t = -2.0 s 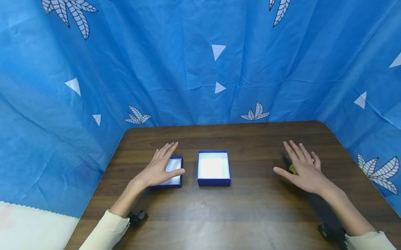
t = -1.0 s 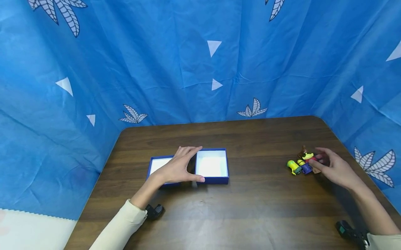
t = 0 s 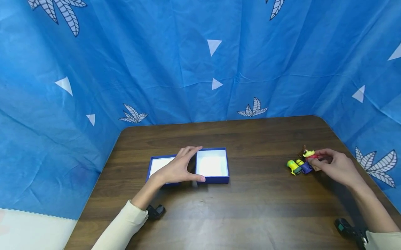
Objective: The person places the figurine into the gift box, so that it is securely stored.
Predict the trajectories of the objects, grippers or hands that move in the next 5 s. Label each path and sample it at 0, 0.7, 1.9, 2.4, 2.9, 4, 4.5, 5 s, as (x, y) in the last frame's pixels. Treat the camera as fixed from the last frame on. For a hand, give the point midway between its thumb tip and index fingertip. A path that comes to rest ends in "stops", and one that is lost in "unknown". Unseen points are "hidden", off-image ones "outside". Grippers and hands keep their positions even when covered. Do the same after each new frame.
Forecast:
figurine with red hat: (312, 158) (313, 150) (303, 144) (307, 143) (306, 146) (299, 145) (295, 145) (291, 147)
right hand: (317, 158) (318, 150) (308, 140) (307, 143) (306, 147) (299, 147) (297, 149) (294, 150)

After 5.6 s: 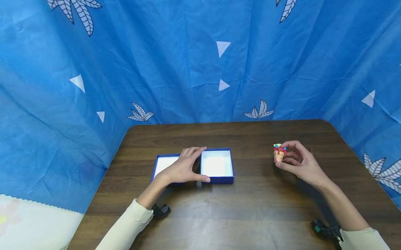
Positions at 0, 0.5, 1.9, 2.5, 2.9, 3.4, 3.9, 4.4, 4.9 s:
figurine with red hat: (279, 153) (259, 154) (221, 158) (209, 165) (207, 168) stops
right hand: (281, 157) (262, 157) (222, 160) (210, 169) (209, 171) (210, 172) (207, 167) (216, 161) (237, 153)

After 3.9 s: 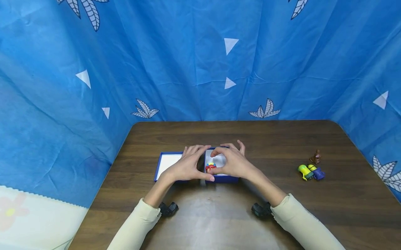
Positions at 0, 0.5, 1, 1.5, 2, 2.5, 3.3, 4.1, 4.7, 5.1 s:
yellow minion figurine in green overalls: (306, 172) (306, 172) (306, 172) (306, 172) (306, 172) (306, 172) (306, 172) (305, 169) (304, 164) (301, 163)
right hand: (211, 166) (221, 160) (242, 152) (269, 151) (287, 160) (300, 170) (304, 174) (304, 171) (302, 164) (298, 165)

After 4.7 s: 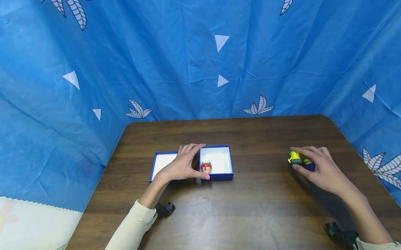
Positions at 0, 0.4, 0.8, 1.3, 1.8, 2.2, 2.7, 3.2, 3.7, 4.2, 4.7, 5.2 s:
yellow minion figurine in green overalls: (295, 158) (292, 158) (291, 157) (292, 156) (286, 158) (283, 158) (276, 158) (259, 158) (242, 156) (227, 156) (219, 160) (217, 166)
right hand: (295, 158) (291, 160) (289, 158) (290, 158) (287, 161) (285, 161) (279, 160) (261, 161) (243, 158) (228, 158) (219, 163) (217, 168)

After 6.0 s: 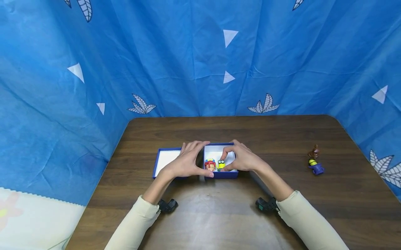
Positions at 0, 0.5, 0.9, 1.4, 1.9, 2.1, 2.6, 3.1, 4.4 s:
right hand: (223, 167) (221, 168) (223, 168) (223, 169) (221, 167) (219, 164) (235, 153) (264, 152) (318, 166)

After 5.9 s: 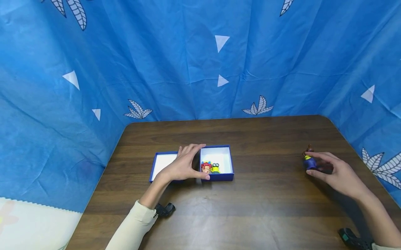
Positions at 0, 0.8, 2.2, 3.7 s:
yellow minion figurine in blue overalls: (310, 162) (316, 155) (310, 157) (283, 153)
right hand: (310, 164) (319, 157) (313, 158) (285, 154)

